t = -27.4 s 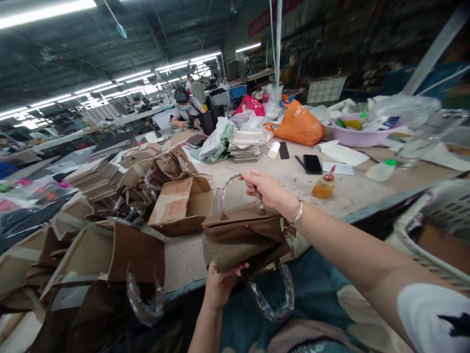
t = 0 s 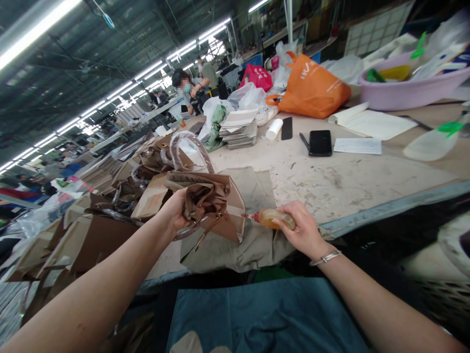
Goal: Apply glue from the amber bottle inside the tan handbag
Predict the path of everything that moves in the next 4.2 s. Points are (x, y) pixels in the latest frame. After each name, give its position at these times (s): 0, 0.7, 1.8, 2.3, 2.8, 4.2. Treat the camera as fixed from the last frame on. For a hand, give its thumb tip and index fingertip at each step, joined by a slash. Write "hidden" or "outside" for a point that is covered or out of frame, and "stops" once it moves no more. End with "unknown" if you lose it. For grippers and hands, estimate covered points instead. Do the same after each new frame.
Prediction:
tan handbag with plastic-wrapped handles: hidden (211, 204) (214, 205) (217, 203) (220, 200) (222, 200)
amber glue bottle with red nozzle: (272, 219) (273, 220) (274, 206) (272, 192) (276, 202) (273, 207)
right hand: (276, 219)/(278, 214) (277, 221)/(278, 215) (278, 206)/(282, 199) (277, 192)/(280, 185) (279, 202)/(282, 197) (275, 204)/(277, 198)

